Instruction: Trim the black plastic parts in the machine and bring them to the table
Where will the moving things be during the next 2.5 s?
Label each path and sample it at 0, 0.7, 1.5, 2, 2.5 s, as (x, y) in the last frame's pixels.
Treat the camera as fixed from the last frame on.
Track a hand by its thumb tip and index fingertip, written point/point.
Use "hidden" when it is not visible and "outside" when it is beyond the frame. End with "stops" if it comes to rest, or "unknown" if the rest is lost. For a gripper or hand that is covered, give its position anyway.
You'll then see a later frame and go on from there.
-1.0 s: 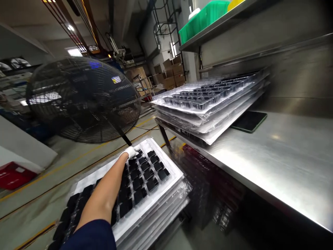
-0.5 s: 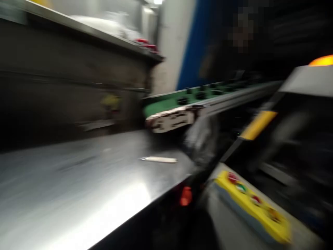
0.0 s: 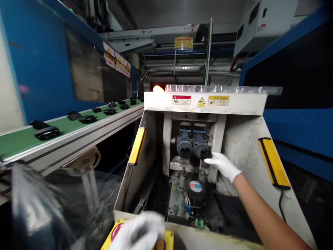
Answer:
black plastic part: (185, 152) (185, 150) (186, 119) outside hidden
black plastic part: (206, 155) (205, 152) (206, 151) (155, 214) hidden
left hand: (167, 202)/(168, 193) (194, 152)/(192, 154) (199, 123)/(196, 125) outside unknown
right hand: (204, 156)/(204, 153) (196, 153)/(197, 152) (198, 148)/(199, 150) (144, 233)/(145, 208) unknown

